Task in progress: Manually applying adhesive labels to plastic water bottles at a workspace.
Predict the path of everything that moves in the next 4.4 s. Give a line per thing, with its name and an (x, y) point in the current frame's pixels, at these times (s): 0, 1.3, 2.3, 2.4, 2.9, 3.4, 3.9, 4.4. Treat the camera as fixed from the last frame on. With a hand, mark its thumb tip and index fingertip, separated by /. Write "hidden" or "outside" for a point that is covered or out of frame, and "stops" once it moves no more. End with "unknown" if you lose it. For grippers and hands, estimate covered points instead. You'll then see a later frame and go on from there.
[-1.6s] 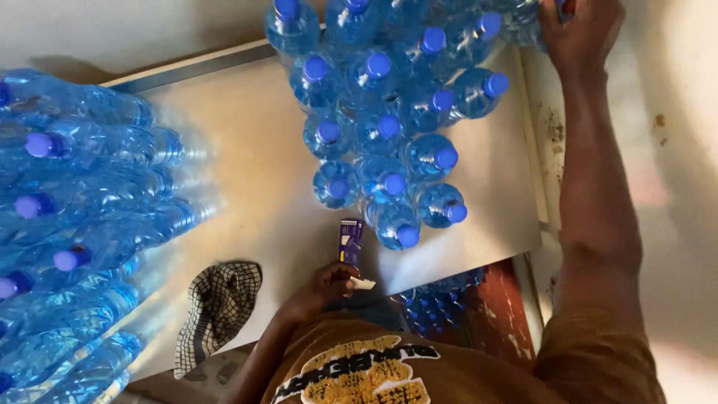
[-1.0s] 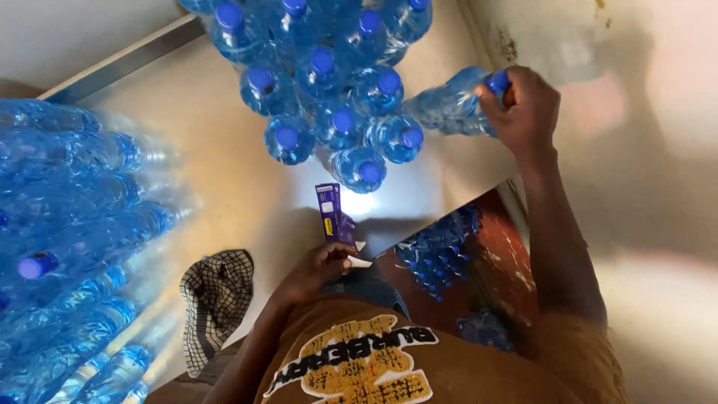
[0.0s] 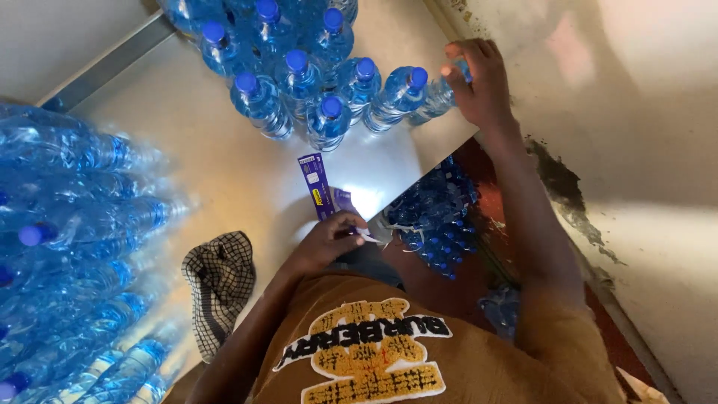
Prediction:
clear water bottle with blue cap: (395, 98) (407, 96) (383, 152) (387, 149) (388, 148) (384, 153) (372, 162) (362, 169)
purple adhesive label: (346, 206) (453, 236) (363, 202) (365, 198) (372, 195) (370, 194) (359, 195) (353, 202)
left hand: (363, 239)/(366, 227) (418, 121)/(383, 82) (364, 198)/(356, 198) (363, 190)/(351, 192) (365, 186)/(355, 188) (366, 183)/(356, 182) (352, 184)/(346, 184) (338, 197)/(343, 197)
right hand: (444, 73)/(444, 55) (475, 262)/(477, 261) (390, 203)/(393, 201) (392, 202)/(395, 199) (400, 193)/(398, 193) (399, 196)/(398, 196) (385, 189)/(379, 191) (365, 209)/(371, 184)

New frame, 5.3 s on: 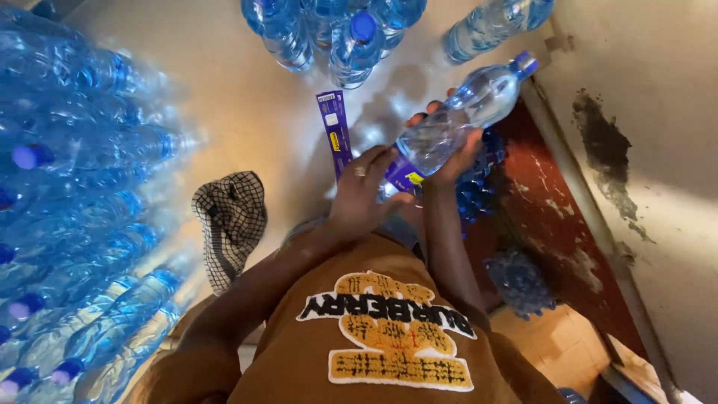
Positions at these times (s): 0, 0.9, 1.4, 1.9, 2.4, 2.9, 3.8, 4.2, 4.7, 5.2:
clear water bottle with blue cap: (458, 121) outside outside outside hidden hidden hidden hidden hidden hidden
purple adhesive label: (334, 132) (334, 132) (334, 132) (340, 116) (354, 142) (332, 160) (329, 138) (340, 176) (360, 157) (373, 195)
purple adhesive label: hidden hidden hidden hidden (341, 129) (334, 139) (316, 163) (301, 169) stops
left hand: (406, 191)/(387, 147) (353, 172)/(351, 168) (345, 164)/(339, 155) (342, 162)/(328, 137) (337, 154)/(321, 133) (321, 108)/(315, 86) (300, 112)/(305, 102) (337, 123)/(340, 120) (372, 145)/(362, 131) (389, 154)/(387, 145)
right hand: (486, 132)/(440, 105) outside (431, 13)/outside (341, 136)/(354, 127) (364, 130)/(369, 126) (361, 132)/(355, 119) (351, 146)/(348, 111) (366, 134)/(356, 119) (374, 148)/(374, 146) (397, 166)/(392, 162)

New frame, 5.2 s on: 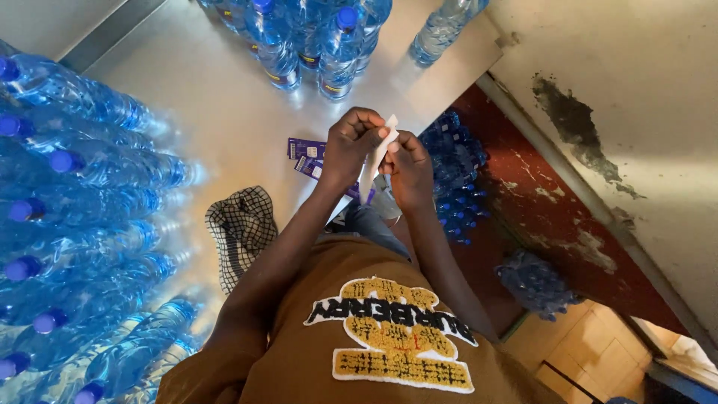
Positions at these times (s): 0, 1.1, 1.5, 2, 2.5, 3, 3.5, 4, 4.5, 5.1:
clear water bottle with blue cap: (445, 28) (445, 28) (445, 28) (445, 28) (445, 28) (445, 28) (445, 28) (445, 28) (445, 28) (450, 53)
purple adhesive label: (378, 155) (366, 121) (396, 141) (393, 142) (330, 95) (413, 162) (401, 195) (481, 152) (578, 221) (476, 139)
left hand: (384, 126)/(381, 119) (386, 134)/(391, 137) (385, 133)/(390, 136) (384, 132)/(386, 134) (320, 86)/(326, 83) (417, 147)/(417, 138) (420, 148)/(421, 146) (373, 116)/(376, 122) (421, 147)/(416, 124) (430, 71)/(406, 63)
right hand: (393, 142)/(387, 141) (400, 141)/(407, 129) (404, 145)/(400, 133) (401, 144)/(397, 130) (412, 209)/(419, 212) (421, 159)/(419, 157) (424, 158)/(421, 157) (544, 186)/(545, 187) (536, 227)/(540, 209) (502, 176)/(502, 173)

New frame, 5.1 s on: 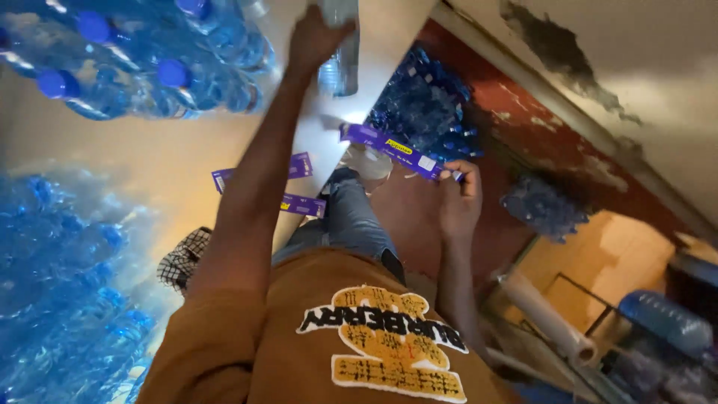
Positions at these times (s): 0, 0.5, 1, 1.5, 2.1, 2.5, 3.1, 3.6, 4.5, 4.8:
clear water bottle with blue cap: (339, 47) (292, 34) (305, 23) (305, 30) (295, 59) (291, 78) (264, 108) (258, 114) hidden hidden
purple adhesive label: (398, 150) (318, 115) (325, 114) (325, 114) (315, 125) (311, 128) (312, 145) (326, 142) hidden hidden
purple adhesive label: (289, 168) (289, 168) (289, 168) (289, 168) (289, 168) (289, 168) (289, 168) (289, 168) (289, 168) (262, 168)
purple adhesive label: (292, 204) (292, 204) (292, 204) (292, 204) (292, 204) (292, 204) (292, 204) (292, 204) (292, 204) (260, 200)
checkered cloth: (185, 258) (185, 258) (185, 258) (185, 258) (185, 258) (185, 258) (185, 258) (185, 258) (198, 286) (200, 269)
left hand: (351, 34)/(324, 25) (349, 137)/(307, 89) (311, 104)/(307, 107) (307, 105)/(304, 108) (299, 120)/(303, 118) (294, 118)/(301, 124) (282, 129)/(275, 126) (312, 141)/(322, 108) (234, 244)/(186, 246) (207, 267)/(180, 264)
right hand: (446, 173)/(447, 169) (363, 110)/(366, 106) (365, 103)/(366, 97) (353, 102)/(357, 94) (333, 97)/(327, 88) (316, 122)/(317, 91) (346, 61)/(291, 63) (369, 59)/(337, 35) (281, 148)/(285, 133) (267, 209)/(262, 172)

